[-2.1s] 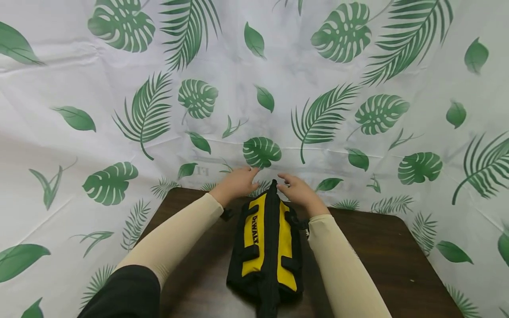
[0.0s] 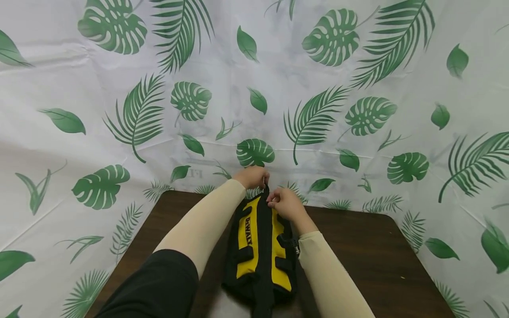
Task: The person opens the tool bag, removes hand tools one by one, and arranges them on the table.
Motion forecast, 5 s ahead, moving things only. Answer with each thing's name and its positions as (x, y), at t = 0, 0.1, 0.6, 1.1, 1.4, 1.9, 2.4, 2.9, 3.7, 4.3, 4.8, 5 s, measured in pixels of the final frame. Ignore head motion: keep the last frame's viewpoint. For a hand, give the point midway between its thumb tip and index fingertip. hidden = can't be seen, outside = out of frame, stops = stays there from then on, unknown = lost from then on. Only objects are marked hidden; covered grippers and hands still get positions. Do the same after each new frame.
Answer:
left hand: (267, 186) (267, 186) (267, 186) (267, 187) (266, 187) (267, 185) (271, 185) (265, 208) (250, 217) (241, 222) (242, 217) (236, 212)
right hand: (270, 204) (270, 207) (271, 227) (270, 256) (270, 272) outside (262, 311) (263, 288) (279, 238) (291, 235) (293, 224) (300, 222)

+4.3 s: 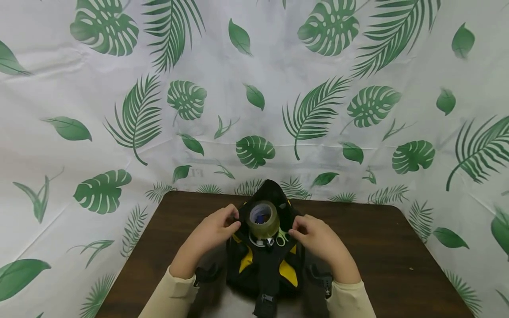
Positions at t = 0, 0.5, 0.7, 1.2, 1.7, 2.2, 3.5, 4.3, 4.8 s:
left hand: (243, 222) (244, 216) (238, 212) (225, 210) (233, 209) (241, 210) (240, 212) unknown
right hand: (294, 233) (296, 222) (303, 220) (316, 220) (308, 219) (299, 217) (266, 206) (264, 205) (267, 211)

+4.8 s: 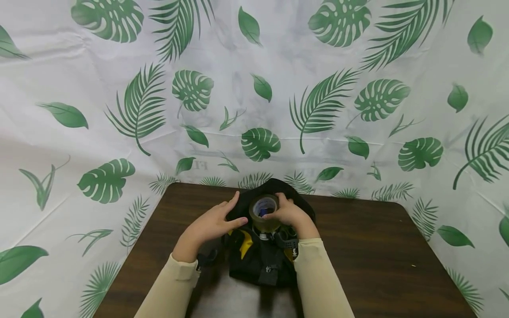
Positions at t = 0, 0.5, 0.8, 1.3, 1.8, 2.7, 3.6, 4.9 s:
roll of clear packing tape: (266, 213) (265, 213) (263, 213) (266, 208) (272, 203) (290, 192) (348, 190) (338, 212)
right hand: (272, 204) (269, 204) (267, 202) (272, 194) (280, 190) (308, 183) (366, 188) (351, 210)

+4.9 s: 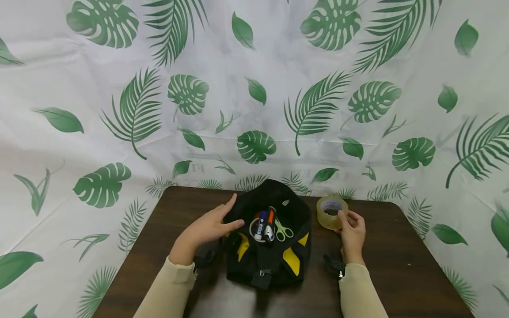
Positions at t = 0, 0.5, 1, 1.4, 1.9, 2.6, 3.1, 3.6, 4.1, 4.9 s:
right hand: (347, 210) (339, 211) (336, 213) (341, 211) (345, 209) (335, 189) (280, 202) (258, 200) (258, 206) (262, 214)

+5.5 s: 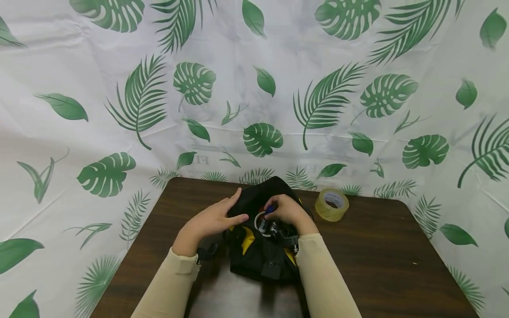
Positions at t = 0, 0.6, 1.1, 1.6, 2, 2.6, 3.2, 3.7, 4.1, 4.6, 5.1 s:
blue and white marker: (267, 215) (271, 207) (278, 193) (307, 180) (323, 186) (358, 200) (359, 211) (353, 214) stops
right hand: (267, 213) (272, 203) (282, 191) (312, 180) (330, 190) (365, 204) (365, 214) (357, 217) (353, 220) (354, 217) (358, 215)

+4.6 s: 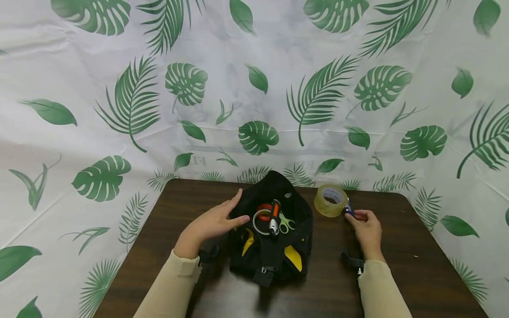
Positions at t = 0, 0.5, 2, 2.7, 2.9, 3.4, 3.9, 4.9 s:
right hand: (353, 212) (357, 210) (309, 199) (273, 197) (269, 198) (272, 211) (270, 214) (272, 209)

